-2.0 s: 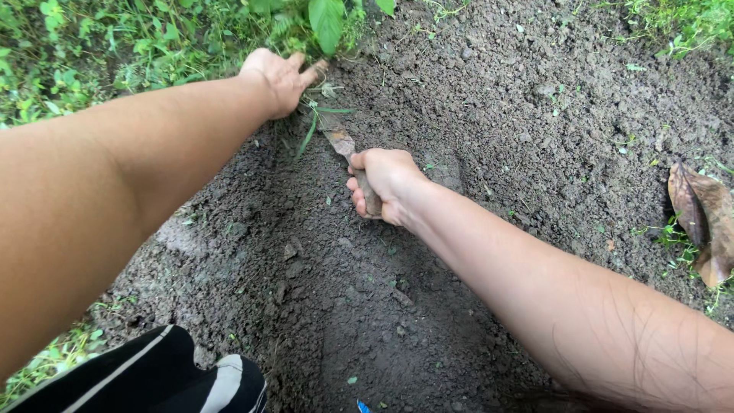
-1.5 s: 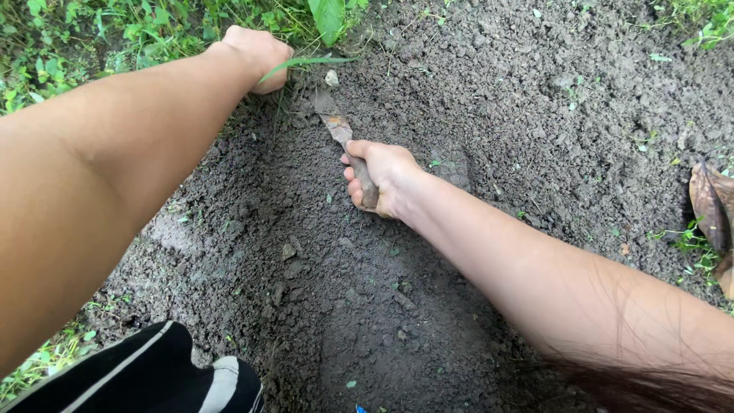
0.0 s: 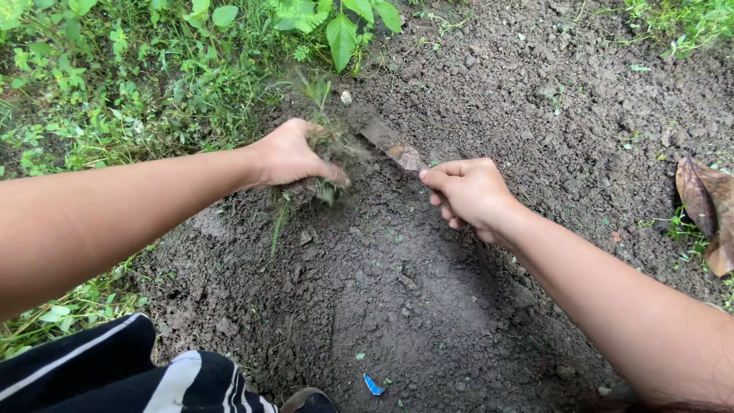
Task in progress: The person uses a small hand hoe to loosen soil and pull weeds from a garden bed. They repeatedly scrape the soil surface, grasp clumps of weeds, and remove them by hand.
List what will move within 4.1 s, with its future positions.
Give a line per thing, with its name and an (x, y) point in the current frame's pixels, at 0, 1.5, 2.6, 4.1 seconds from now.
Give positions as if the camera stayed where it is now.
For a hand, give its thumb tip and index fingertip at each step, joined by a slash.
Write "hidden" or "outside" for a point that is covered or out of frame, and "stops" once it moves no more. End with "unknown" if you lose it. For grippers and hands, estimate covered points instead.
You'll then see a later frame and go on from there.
rusty weeding knife with wooden handle: (411, 161) (363, 138) (451, 188) (463, 207)
clump of grassy weeds: (318, 158) (300, 127) (337, 165) (460, 139)
left hand: (341, 178)/(334, 154) (319, 108)/(302, 106) (365, 165)/(329, 116) (499, 103)/(484, 83)
right hand: (423, 176)/(421, 184) (369, 152)/(373, 166) (456, 209)/(453, 208) (464, 236)/(464, 231)

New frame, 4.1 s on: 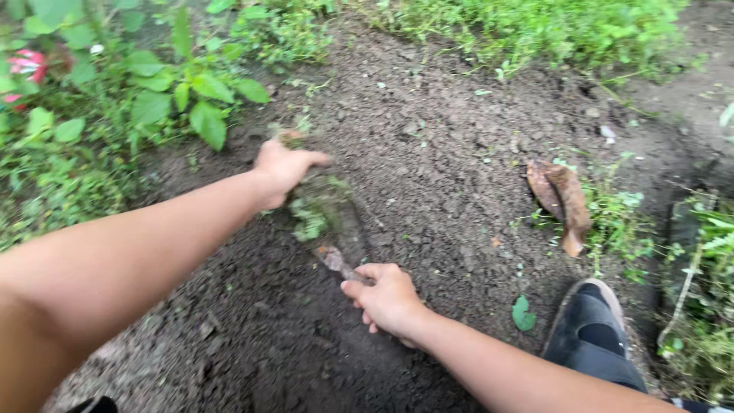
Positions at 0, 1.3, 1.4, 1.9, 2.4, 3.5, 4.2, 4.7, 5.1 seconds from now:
rusty weeding knife with wooden handle: (336, 260) (235, 291) (221, 303) (198, 307) (200, 314) (206, 321) (149, 305) (206, 307) (193, 331)
bunch of leafy weeds with muddy roots: hidden (58, 268) (58, 268) (45, 272) (49, 259) (59, 302) (20, 302) outside (27, 328)
left hand: (329, 160)/(314, 145) (146, 292)/(152, 261) (137, 286)/(150, 256) (129, 265)/(111, 254) (119, 263)/(128, 249) (120, 295)/(115, 289) (88, 265)/(76, 266) outside (112, 313)/(104, 297)
right hand: (344, 289)/(348, 281) (258, 301)/(255, 312) (246, 307)/(244, 316) (212, 312)/(214, 322) (213, 318)/(212, 336) (233, 328)/(233, 338) (165, 314)/(171, 322) (226, 311)/(234, 321) (216, 335)/(221, 344)

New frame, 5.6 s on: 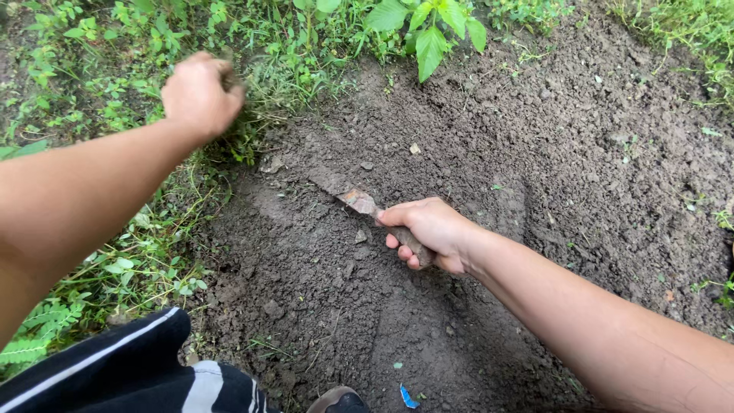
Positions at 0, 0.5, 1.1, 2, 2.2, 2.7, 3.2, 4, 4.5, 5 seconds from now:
rusty weeding knife with wooden handle: (365, 204) (338, 189) (329, 185) (392, 214) (420, 215) (383, 174) (356, 158) (392, 189) (388, 185) (360, 165)
bunch of leafy weeds with muddy roots: (235, 120) (252, 122) (256, 155) (296, 131) (331, 168) (312, 152) (310, 146) (315, 153) (288, 142) (278, 142)
left hand: (242, 89)/(236, 76) (284, 133)/(291, 104) (294, 137)/(268, 136) (315, 170)/(298, 152) (366, 201)/(348, 172) (334, 130)/(363, 111) (328, 105)/(325, 93) (321, 130)/(335, 109) (298, 106)/(292, 108) (300, 114)/(290, 103)
right hand: (382, 215)/(379, 225) (351, 199)/(351, 212) (334, 198)/(334, 210) (407, 235)/(404, 229) (427, 234)/(423, 233) (394, 185)/(393, 197) (362, 166)/(359, 181) (402, 206)/(396, 213) (395, 200)/(391, 209) (371, 170)/(368, 185)

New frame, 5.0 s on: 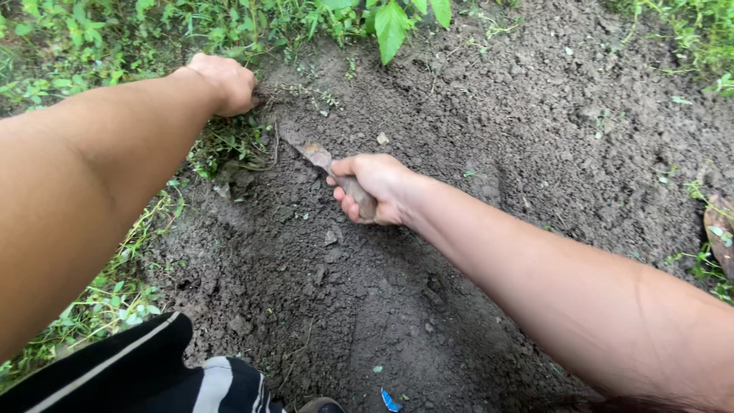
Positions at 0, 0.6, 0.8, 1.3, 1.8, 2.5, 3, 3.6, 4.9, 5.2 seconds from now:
rusty weeding knife with wooden handle: (322, 159) (305, 125) (325, 133) (398, 189) (369, 200) (357, 155) (323, 128) hidden (279, 112) (284, 143)
bunch of leafy weeds with muddy roots: (233, 135) (238, 131) (249, 138) (311, 167) (251, 142) (243, 157) (233, 174) (235, 183) (283, 260) (256, 281)
left hand: (255, 103)/(244, 91) (263, 95)/(250, 83) (279, 98)/(266, 95) (334, 145)/(335, 112) (256, 108)/(260, 105) (258, 131)/(265, 98) (249, 154)/(240, 112) (232, 152)/(245, 117) (273, 240)/(233, 229) (240, 260)/(199, 256)
right hand: (334, 165)/(332, 181) (313, 134)/(316, 147) (338, 148)/(338, 158) (410, 205)/(405, 211) (386, 220)/(381, 227) (375, 181)/(378, 164) (358, 134)/(342, 120) (322, 117)/(322, 110) (291, 81)/(288, 71) (296, 103)/(304, 106)

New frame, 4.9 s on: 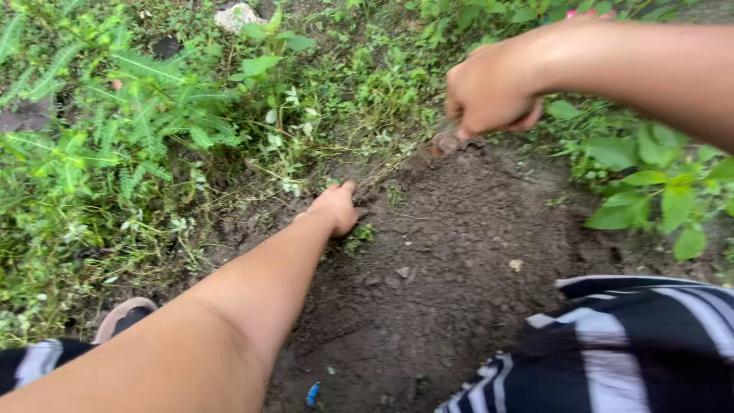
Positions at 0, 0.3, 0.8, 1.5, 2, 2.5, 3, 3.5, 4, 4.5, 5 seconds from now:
rusty weeding knife with wooden handle: (445, 142) (429, 163) (414, 207) (384, 208) (372, 190) (418, 201) (390, 204) (358, 198) (370, 210) (406, 192) (374, 192)
bunch of leafy weeds with muddy roots: (353, 229) (329, 221) (317, 206) (323, 193) (313, 190) (333, 230) (320, 195) (304, 174) (303, 187) (266, 126) (298, 188)
left hand: (362, 211)/(350, 183) (335, 200)/(320, 176) (322, 218)/(324, 190) (331, 169)/(328, 153) (317, 157)/(312, 158) (358, 217)/(359, 196) (337, 148)/(338, 134) (327, 148)/(327, 144) (319, 187)/(306, 172) (269, 119)/(266, 104) (316, 157)/(321, 145)
right hand: (470, 132)/(475, 127) (460, 147)/(464, 154) (437, 206)/(432, 212) (400, 223)/(403, 237) (384, 208)/(391, 217) (436, 214)/(453, 235) (406, 218)/(404, 235) (369, 214)/(368, 229) (385, 227)/(392, 224) (422, 206)/(433, 227) (388, 207)/(390, 222)

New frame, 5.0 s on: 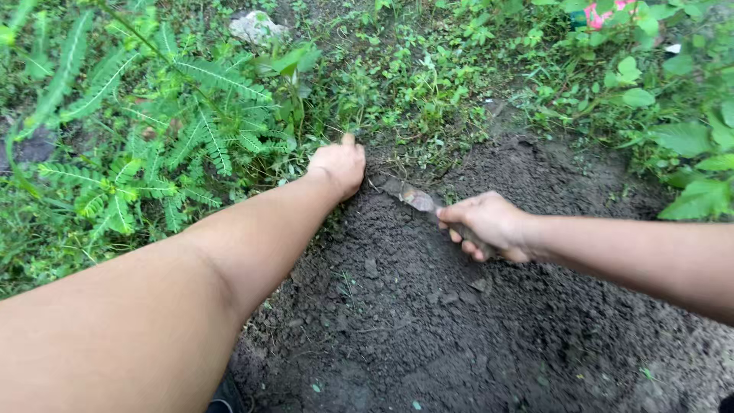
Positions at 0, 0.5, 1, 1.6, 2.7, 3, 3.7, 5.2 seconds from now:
rusty weeding knife with wooden handle: (423, 202) (408, 204) (405, 193) (414, 183) (436, 201) (400, 202) (421, 171) (375, 203)
bunch of leafy weeds with muddy roots: (333, 201) (327, 191) (326, 187) (284, 146) (316, 199) (312, 195) (254, 149) (285, 201)
left hand: (350, 168)/(353, 155) (342, 158)/(351, 139) (337, 161)/(342, 140) (275, 107)/(253, 102) (329, 167)/(322, 154) (323, 165)/(322, 161) (272, 129)/(254, 119) (313, 184)/(294, 168)
right hand: (440, 216)/(443, 231) (422, 217)/(427, 233) (421, 214)/(426, 219) (436, 200)/(443, 200) (462, 211)/(478, 232) (423, 212)/(423, 225) (450, 181)/(452, 192) (391, 219)/(396, 223)

